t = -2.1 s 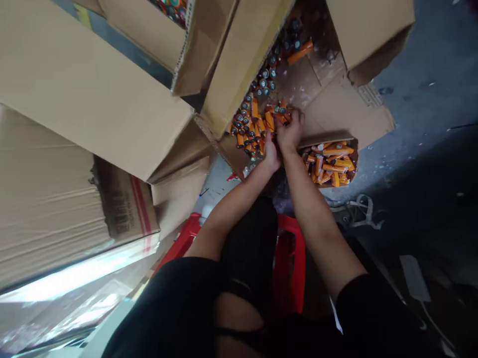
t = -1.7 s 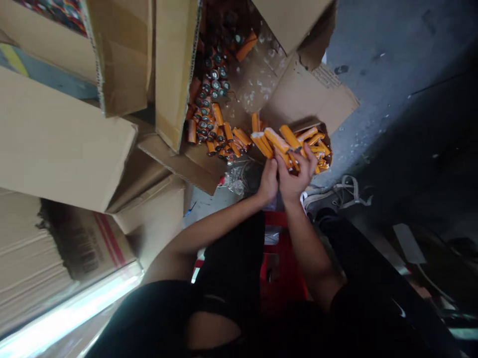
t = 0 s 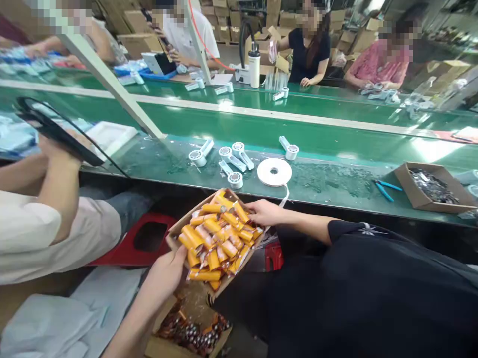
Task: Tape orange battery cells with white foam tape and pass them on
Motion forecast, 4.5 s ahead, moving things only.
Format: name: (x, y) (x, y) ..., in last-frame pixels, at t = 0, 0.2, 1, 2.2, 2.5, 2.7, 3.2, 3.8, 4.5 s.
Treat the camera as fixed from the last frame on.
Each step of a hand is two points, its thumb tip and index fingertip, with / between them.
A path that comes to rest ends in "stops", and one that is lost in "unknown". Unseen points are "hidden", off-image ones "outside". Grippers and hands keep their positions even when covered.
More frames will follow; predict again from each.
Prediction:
small cardboard tray of orange batteries: (217, 240) (299, 202) (347, 176) stops
white foam tape roll: (274, 172) (274, 172) (275, 171) (289, 172) (296, 167) (295, 172) (303, 173) (300, 179) (282, 189)
orange battery cell: hidden hidden hidden (362, 161) (368, 161) (347, 162) (342, 166) (335, 171) (416, 158)
right hand: (246, 219)/(238, 217) (317, 194)/(309, 195) (381, 184)/(371, 178) (368, 158)/(363, 152) (377, 151)/(378, 152) (353, 158)/(354, 160) unknown

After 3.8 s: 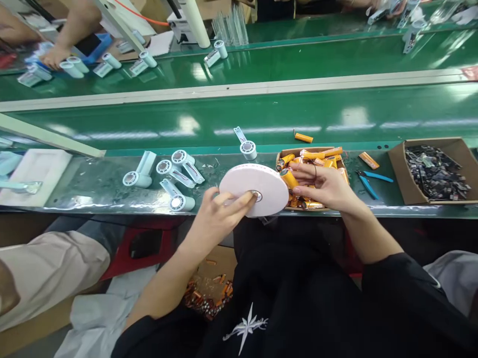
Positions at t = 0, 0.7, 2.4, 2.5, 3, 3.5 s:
white foam tape roll: (254, 191) (243, 196) (224, 188) (224, 188) (233, 191) (221, 181)
orange battery cell: (291, 181) (411, 149) hidden hidden (335, 120) (335, 120)
orange battery cell: (303, 137) (303, 137) hidden hidden (333, 137) (347, 127)
light blue handheld fan housing: (246, 145) (246, 145) (282, 123) (281, 126) (324, 123) (324, 123)
left hand: (238, 206)/(261, 200) (248, 225)/(251, 205) (280, 119)/(279, 122) (281, 120)/(282, 120) (240, 202)/(242, 188) (224, 199)/(227, 179)
right hand: (290, 191)/(283, 167) (393, 155)/(410, 135) (285, 139)/(282, 136) (283, 140)/(281, 135) (336, 135)/(334, 132) (341, 125)/(333, 123)

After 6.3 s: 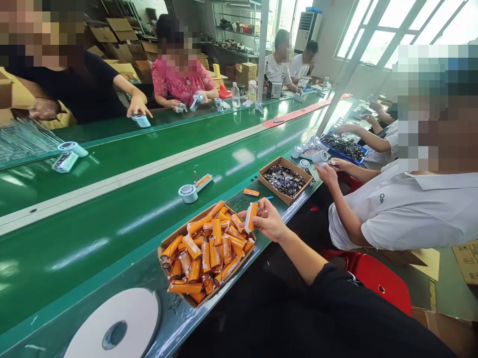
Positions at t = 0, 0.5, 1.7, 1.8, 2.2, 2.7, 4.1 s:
white foam tape roll: (114, 333) (114, 333) (114, 333) (114, 333) (114, 333) (110, 320) (156, 290)
orange battery cell: (251, 217) (199, 218) hidden hidden (79, 245) stops
light blue handheld fan housing: hidden (55, 263) (98, 228) (116, 228) (49, 264) stops
right hand: (251, 220)/(261, 209) (224, 216)/(233, 189) (126, 243)/(129, 239) (112, 240)/(115, 237) (195, 215)/(189, 214) (219, 212)/(209, 209) (172, 234)/(188, 208)

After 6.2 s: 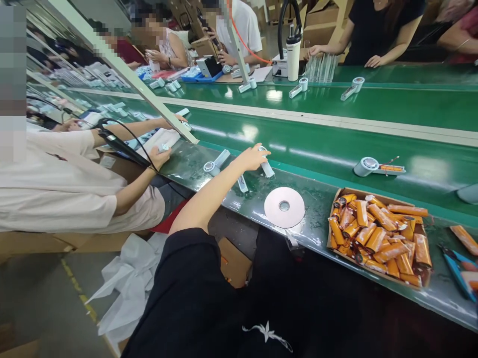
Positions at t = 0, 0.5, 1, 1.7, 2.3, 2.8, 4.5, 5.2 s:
white foam tape roll: (285, 207) (285, 207) (285, 207) (285, 207) (285, 207) (285, 207) hidden (302, 206)
orange battery cell: hidden hidden hidden (349, 159) (353, 167) (356, 174) (454, 223) (454, 223)
orange battery cell: hidden hidden hidden hidden hidden hidden (448, 255) (303, 255)
light blue handheld fan housing: (264, 162) (279, 162) (337, 168) (338, 165) (340, 167) (352, 171) (439, 212) (439, 212)
left hand: (260, 165)/(266, 165) (272, 165)/(273, 166) (328, 161)/(330, 170) (333, 158)/(333, 160) (345, 158)/(340, 161) unknown

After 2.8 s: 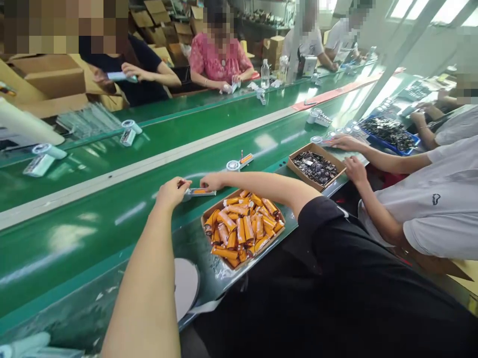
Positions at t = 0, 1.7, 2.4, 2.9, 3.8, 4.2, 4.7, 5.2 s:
white foam tape roll: (182, 287) hidden (173, 271) (162, 320) (165, 270) (160, 275) (187, 297) (179, 304)
orange battery cell: (202, 191) (238, 171) stops
orange battery cell: hidden (236, 223) (190, 334) hidden hidden hidden hidden hidden
orange battery cell: hidden hidden hidden hidden hidden hidden (219, 243) (225, 260)
light blue handheld fan housing: (194, 192) (226, 172) stops
right hand: (198, 194)/(201, 192) (238, 226)/(225, 199) (204, 316)/(180, 308) unknown

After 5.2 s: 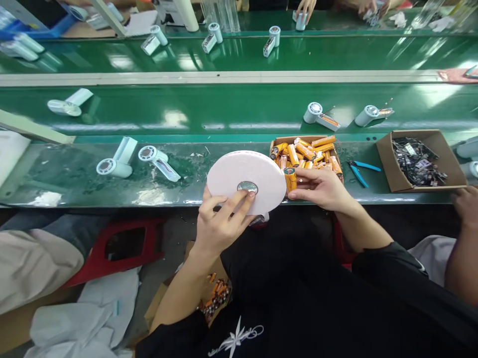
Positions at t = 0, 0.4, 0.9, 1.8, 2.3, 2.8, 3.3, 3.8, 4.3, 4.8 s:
white foam tape roll: (246, 186) (252, 196) (250, 177) (250, 177) (250, 177) (250, 177) (250, 177) (250, 177) (248, 180) (238, 182)
orange battery cell: (291, 181) (315, 174) (349, 154) (390, 157) (315, 22) (284, 84) (289, 95) (295, 110) stops
light blue handheld fan housing: (157, 161) (157, 161) (157, 161) (169, 160) (275, 116) (274, 108) (274, 114) (283, 106) stops
left hand: (253, 212)/(256, 193) (270, 219)/(265, 202) (225, 181)/(222, 167) (167, 167)/(160, 169) (264, 125)/(264, 127) (277, 117)/(276, 120) (280, 114)/(281, 117) (269, 159)/(270, 149) (240, 197)/(245, 182) (248, 202)/(238, 183)
right hand: (291, 196)/(284, 173) (297, 180)/(298, 162) (349, 171)/(373, 142) (384, 178)/(406, 163) (293, 105)/(299, 87) (283, 123)/(279, 112) (282, 131)/(279, 126) (310, 123)/(304, 122) (270, 226)/(274, 221) (271, 181)/(275, 172)

